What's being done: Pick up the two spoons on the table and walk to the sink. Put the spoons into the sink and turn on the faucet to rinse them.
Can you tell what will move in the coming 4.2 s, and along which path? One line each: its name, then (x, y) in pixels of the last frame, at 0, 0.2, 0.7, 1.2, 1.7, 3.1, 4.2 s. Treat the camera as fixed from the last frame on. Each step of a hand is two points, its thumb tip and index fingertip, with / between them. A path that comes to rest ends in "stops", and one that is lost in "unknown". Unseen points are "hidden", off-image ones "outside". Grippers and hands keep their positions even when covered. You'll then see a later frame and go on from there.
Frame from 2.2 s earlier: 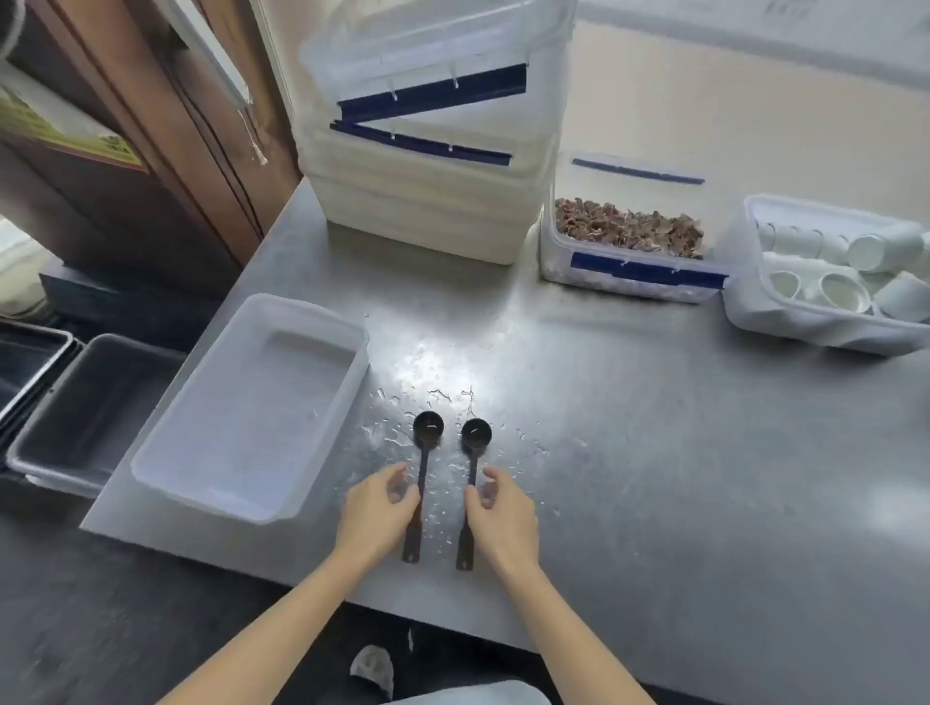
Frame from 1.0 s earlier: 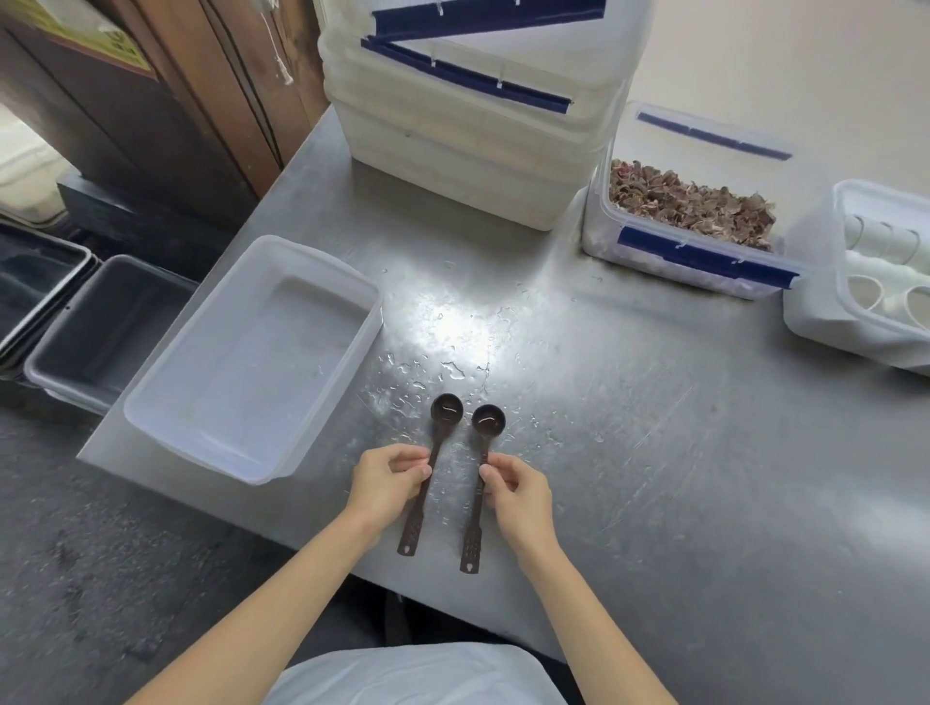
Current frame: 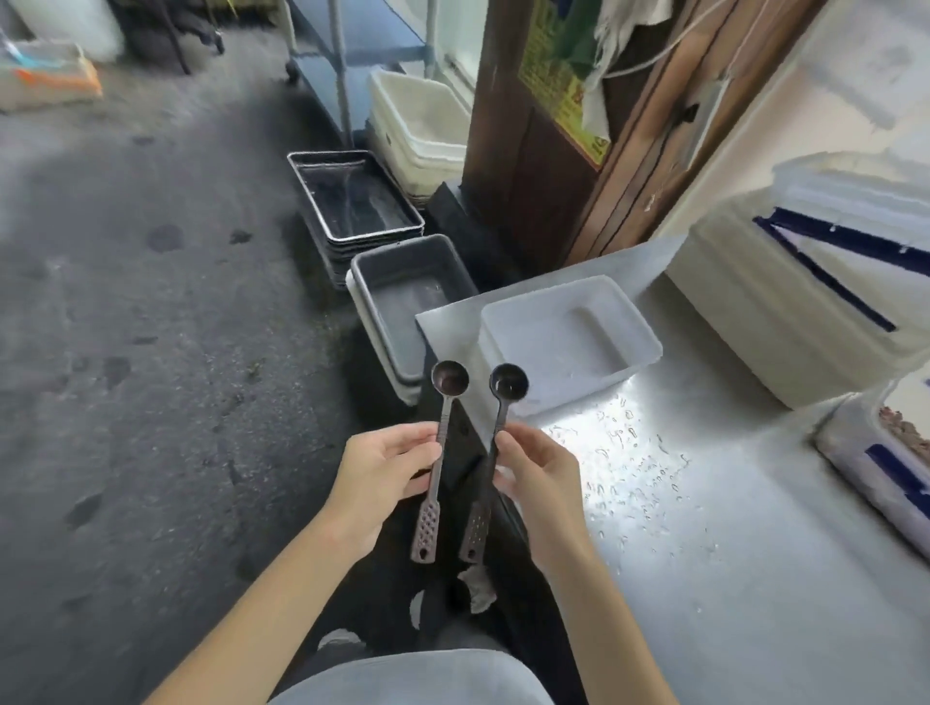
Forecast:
dark brown long-handled measuring spoon: (437, 461) (314, 485) outside outside outside outside outside
dark brown long-handled measuring spoon: (490, 464) (374, 479) outside outside outside outside outside
left hand: (436, 448)/(444, 424) (312, 467)/(315, 441) outside outside outside outside outside
right hand: (500, 435)/(490, 426) (377, 441)/(361, 437) outside outside outside outside outside

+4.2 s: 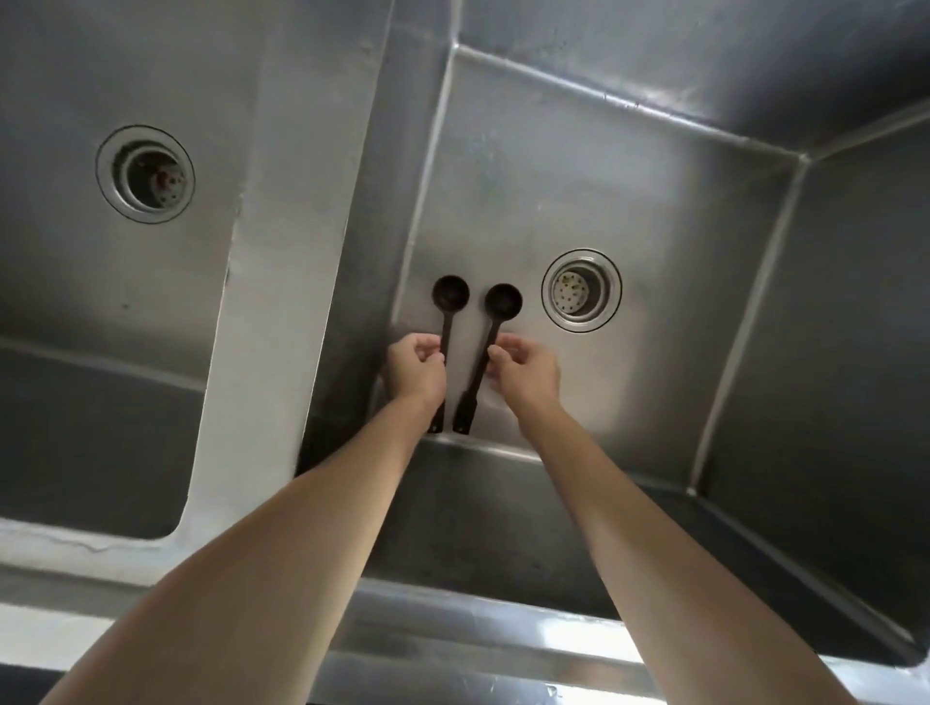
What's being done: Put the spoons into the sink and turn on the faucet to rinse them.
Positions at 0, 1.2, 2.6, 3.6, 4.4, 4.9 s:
left hand: (436, 355)/(437, 339) (821, 77)/outside outside outside (483, 358)/(482, 359) (478, 354)/(485, 360)
right hand: (491, 350)/(488, 342) (756, 122)/(753, 122) outside outside (498, 333)/(499, 332) (484, 337)/(486, 337)

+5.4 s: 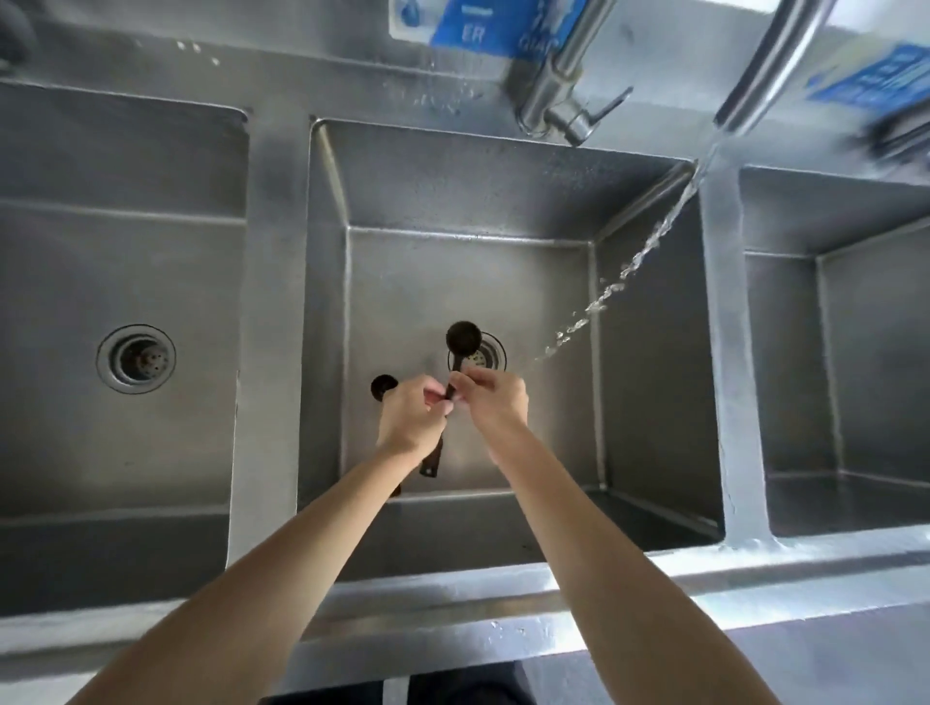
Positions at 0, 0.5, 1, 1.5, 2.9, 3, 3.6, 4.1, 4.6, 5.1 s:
dark brown long-handled measuring spoon: (448, 398) (528, 388) (567, 357) (537, 353) (525, 309) (528, 312) (532, 309) (590, 276) (677, 254) (748, 281)
left hand: (449, 403)/(447, 398) (498, 451)/(508, 429) (520, 435)/(521, 413) (482, 419)/(486, 392) (445, 353)/(436, 331) (446, 354)/(437, 332) (455, 356)/(443, 333) (503, 324)/(492, 311) (575, 296)/(561, 284) (635, 257)/(622, 267)
right hand: (451, 379)/(447, 387) (544, 366)/(544, 366) (593, 328)/(597, 317) (608, 302)/(610, 267) (617, 281)/(612, 267) (618, 283)/(609, 269) (615, 287)/(603, 270) (682, 259)/(682, 226) (792, 234)/(790, 205) outside/(902, 251)

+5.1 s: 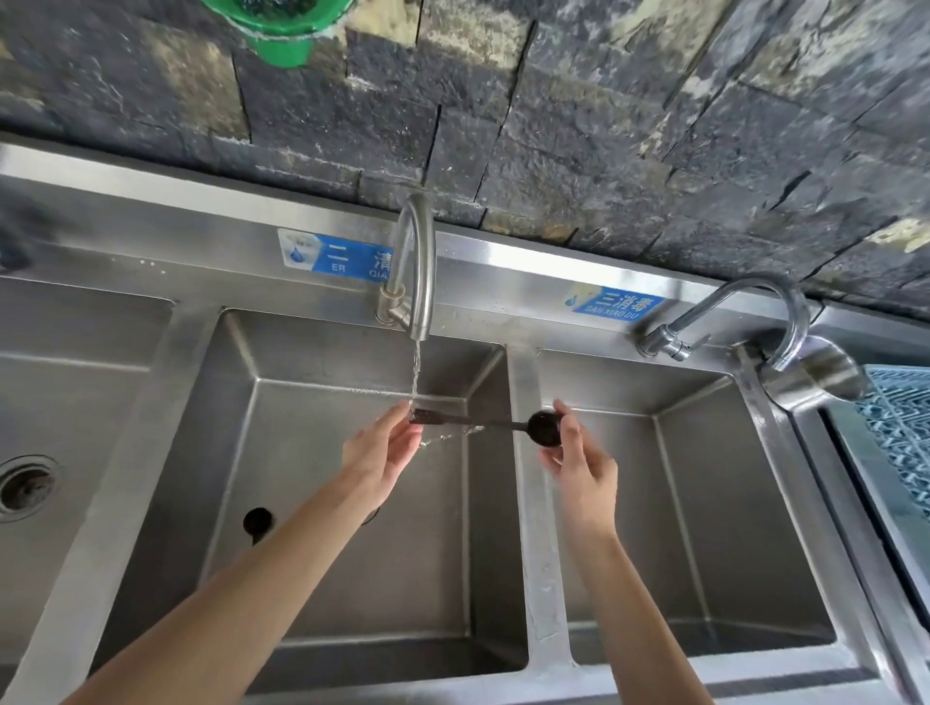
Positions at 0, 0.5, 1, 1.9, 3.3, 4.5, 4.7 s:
dark brown long-handled measuring spoon: (484, 423) (453, 444) (439, 431) (353, 411) (338, 435) (373, 554) (381, 574)
left hand: (412, 405)/(412, 412) (398, 411)/(405, 390) (389, 400)/(399, 377) (288, 382)/(299, 359) (263, 439)/(257, 437) (314, 558)/(312, 547) (318, 576)/(324, 567)
right hand: (571, 420)/(558, 406) (489, 502)/(493, 468) (465, 486)/(472, 456) (395, 460)/(394, 430) (410, 432)/(404, 429) (443, 579)/(431, 582) (441, 599)/(438, 591)

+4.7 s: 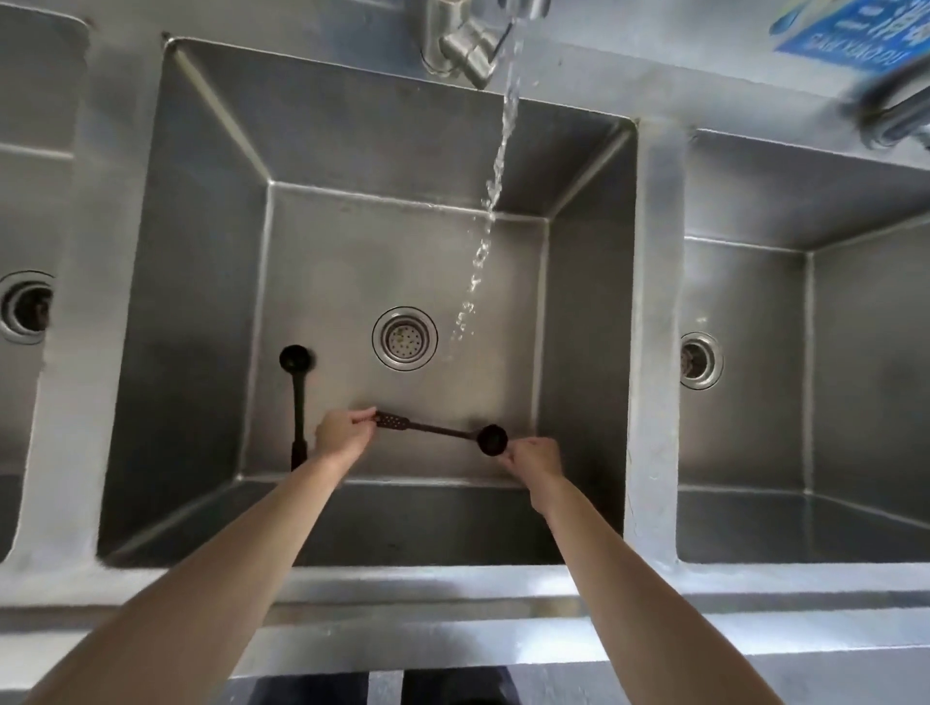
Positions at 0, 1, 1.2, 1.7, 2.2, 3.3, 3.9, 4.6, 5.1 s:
dark brown long-handled measuring spoon: (299, 407) (299, 407) (299, 407) (300, 406) (312, 401) (427, 334) (383, 298) (378, 291) (376, 294)
dark brown long-handled measuring spoon: (439, 430) (443, 448) stops
left hand: (367, 423)/(374, 413) (344, 434)/(350, 425) (295, 421)/(298, 407) (299, 414)/(295, 407) (309, 409)/(309, 400) (380, 398)/(392, 367) (298, 325)/(294, 307) (291, 313)/(282, 282) (288, 320)/(284, 290)
right hand: (507, 458)/(506, 452) (503, 443)/(504, 456) (444, 425)/(438, 442) (306, 404)/(308, 406) (322, 390)/(324, 393) (490, 282)/(497, 279) (474, 276)/(465, 278) (472, 281)/(457, 274) (471, 286)/(453, 279)

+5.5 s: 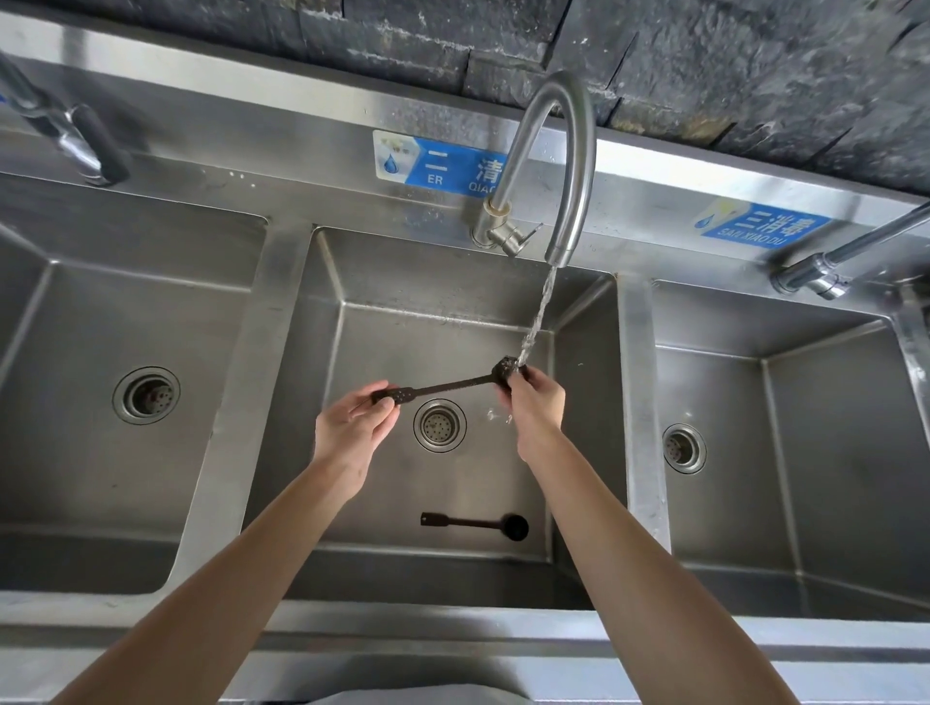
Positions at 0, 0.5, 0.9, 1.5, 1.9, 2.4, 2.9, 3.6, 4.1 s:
dark brown long-handled measuring spoon: (445, 387) (442, 388) (468, 376) (536, 366) (581, 375) (577, 403) (531, 385) (457, 368) (464, 423)
left hand: (390, 406)/(388, 386) (385, 410)/(381, 394) (411, 400)/(398, 389) (470, 384)/(458, 373) (511, 383)/(500, 373) (519, 368)/(528, 352) (478, 359)/(486, 337) (396, 367)/(391, 339) (402, 415)/(399, 402)
right hand: (506, 378)/(507, 364) (499, 373)/(501, 370) (527, 360)/(534, 348) (600, 353)/(604, 346) (656, 368)/(654, 362) (629, 445)/(630, 423) (581, 425)/(576, 396) (523, 393)/(524, 373) (525, 427)/(520, 427)

